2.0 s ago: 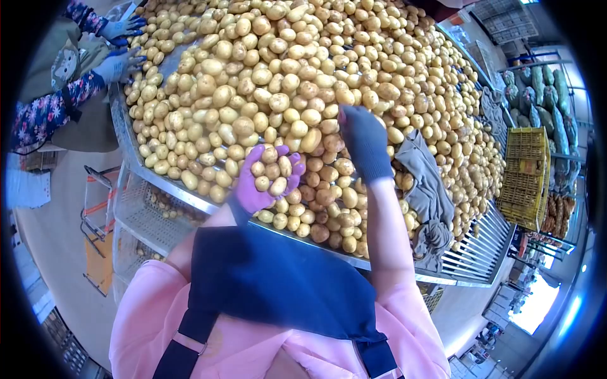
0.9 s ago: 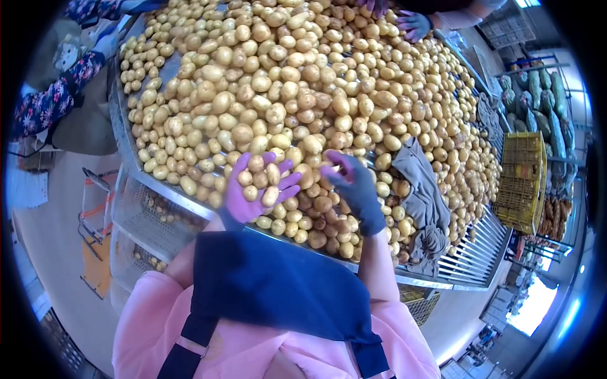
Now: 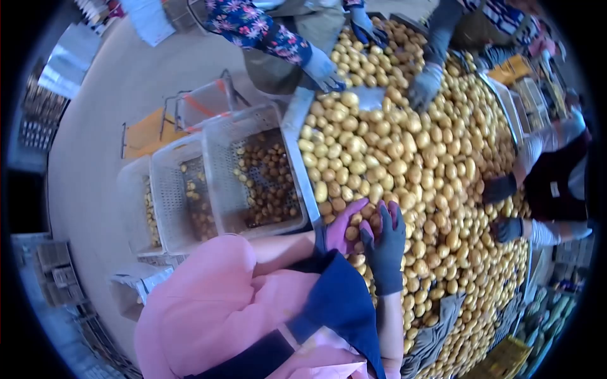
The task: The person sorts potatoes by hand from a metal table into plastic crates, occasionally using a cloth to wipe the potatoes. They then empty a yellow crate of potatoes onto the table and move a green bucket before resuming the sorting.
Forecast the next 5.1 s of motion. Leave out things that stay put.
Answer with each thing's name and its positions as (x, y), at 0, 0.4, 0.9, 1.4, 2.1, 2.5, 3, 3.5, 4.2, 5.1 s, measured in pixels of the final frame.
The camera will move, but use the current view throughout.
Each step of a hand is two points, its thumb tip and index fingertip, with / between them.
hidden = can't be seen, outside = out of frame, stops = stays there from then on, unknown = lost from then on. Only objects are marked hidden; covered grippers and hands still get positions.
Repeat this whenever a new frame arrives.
handful of small potatoes: (360, 226) (224, 143) hidden hidden hidden hidden hidden hidden hidden hidden
two small potatoes: hidden hidden hidden hidden hidden hidden hidden (373, 254) (348, 238) hidden
left hand: (357, 199)/(371, 215) (205, 131)/(216, 128) (283, 162)/(286, 153) (336, 254)/(353, 236) (375, 231)/(376, 218) (402, 232)/(406, 222) (359, 258)/(363, 249) (380, 270)/(383, 255) (343, 223)/(365, 235) (226, 167)/(229, 162)
right hand: (364, 225)/(383, 203) (373, 230)/(384, 212) (371, 305)/(405, 302) (355, 254)/(377, 241) (384, 302)/(394, 296) (376, 296)/(384, 289) (427, 267)/(443, 250) (432, 275)/(441, 267) (414, 280)/(423, 275) (430, 231)/(447, 212)

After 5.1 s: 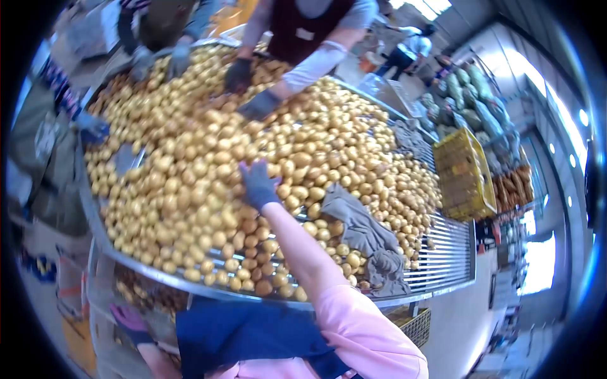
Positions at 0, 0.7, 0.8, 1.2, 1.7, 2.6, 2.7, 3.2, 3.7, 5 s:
few small potatoes: hidden hidden hidden hidden hidden (160, 244) (184, 258) hidden hidden hidden
left hand: (112, 310)/(112, 305) (206, 251)/(203, 240) (207, 251)/(205, 240) (196, 243)/(209, 238) (129, 292)/(123, 284) (152, 251)/(158, 242) (168, 252)/(183, 245) (133, 273)/(121, 265) (167, 182)/(153, 169) (219, 228)/(215, 216)
right hand: (246, 190)/(241, 164) (249, 202)/(242, 189) (250, 203)/(243, 188) (224, 248)/(226, 218) (252, 206)/(250, 198) (238, 222)/(247, 203) (211, 254)/(209, 234) (250, 209)/(248, 205) (258, 219)/(259, 210) (275, 201)/(270, 194)

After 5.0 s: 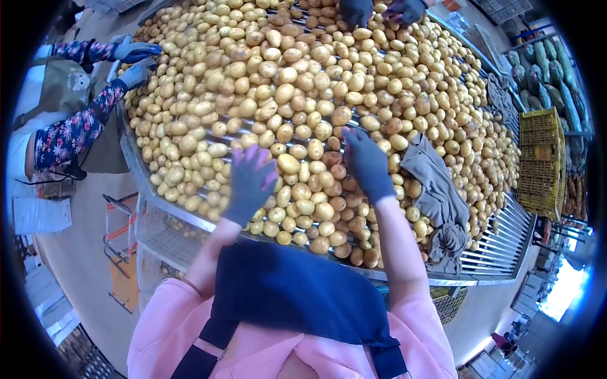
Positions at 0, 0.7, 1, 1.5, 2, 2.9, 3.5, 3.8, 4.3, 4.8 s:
few small potatoes: hidden hidden (343, 153) (175, 254) hidden hidden hidden hidden hidden hidden
few small potatoes: hidden hidden hidden hidden (375, 186) (357, 175) (246, 240) hidden hidden hidden
left hand: (275, 174)/(271, 161) (289, 191)/(290, 177) (279, 194)/(291, 185) (164, 250)/(170, 235) (286, 223)/(281, 197) (231, 144)/(224, 127) (220, 220)/(237, 210) (174, 245)/(174, 238) (210, 203)/(208, 194) (215, 185)/(210, 177)
right hand: (347, 148)/(343, 138) (329, 154)/(328, 146) (326, 160)/(334, 142) (322, 143)/(323, 132) (369, 190)/(374, 176) (358, 193)/(350, 171) (265, 253)/(258, 213) (297, 213)/(285, 203) (301, 216)/(295, 210) (374, 217)/(367, 195)

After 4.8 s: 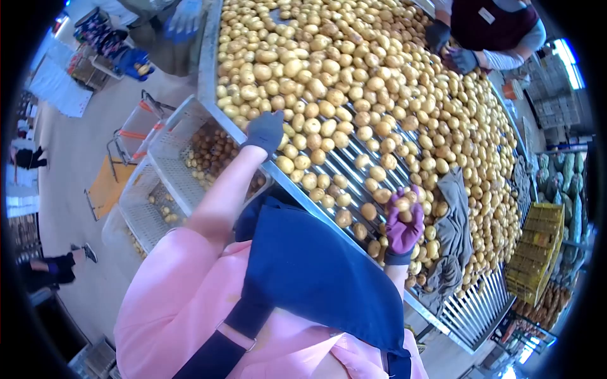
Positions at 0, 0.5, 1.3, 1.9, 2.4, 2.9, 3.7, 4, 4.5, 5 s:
grey cloth: (452, 237) (452, 237) (452, 237) (452, 237) (452, 237) (457, 242) (475, 262) (483, 280) (508, 287) (493, 283)
handful of small potatoes: (406, 206) (366, 187) (292, 162) (167, 156) hidden hidden hidden hidden hidden hidden
left hand: (280, 125)/(278, 116) (289, 120)/(285, 108) (278, 140)/(305, 140) (148, 152)/(158, 137) (246, 116)/(255, 109) (362, 246)/(378, 232) (444, 220)/(453, 210) (475, 198)/(472, 192) (518, 253)/(520, 251) (499, 266)/(500, 259)
right hand: (416, 206)/(414, 188) (377, 182)/(376, 168) (333, 190)/(337, 180) (253, 166)/(246, 142) (388, 208)/(399, 195) (444, 254)/(457, 248) (471, 306)/(484, 301) (488, 310)/(496, 302) (487, 321)/(493, 321) (472, 296)/(475, 296)

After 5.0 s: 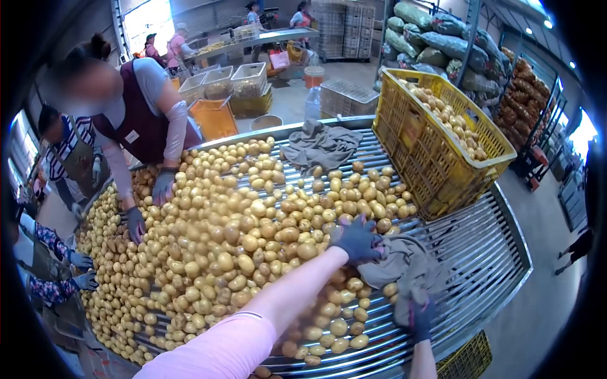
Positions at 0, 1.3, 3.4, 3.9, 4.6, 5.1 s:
grey cloth: (406, 268) (110, 329) (295, 363) (164, 333) (280, 326) (141, 302)
left hand: (381, 254)/(379, 240) (109, 232)/(116, 231) (229, 371)/(225, 353) (117, 311)/(115, 305) (247, 367)/(258, 358) (141, 332)/(146, 330)
right hand: (408, 303)/(420, 291) (150, 354)/(148, 335) (321, 305)/(344, 292) (154, 288)/(164, 273) (367, 274)/(396, 264) (200, 232)/(213, 220)

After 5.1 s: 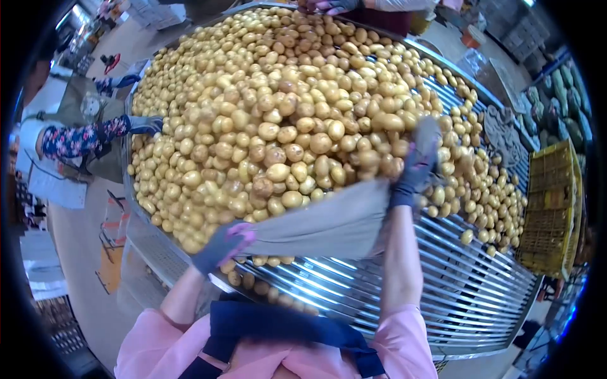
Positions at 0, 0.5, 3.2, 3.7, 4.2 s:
grey cloth: (327, 225) (235, 240) hidden hidden (172, 216)
left hand: (251, 236)/(251, 228) (173, 245)/(173, 239) unknown
right hand: (412, 148)/(430, 145) (262, 203)/(263, 179) unknown

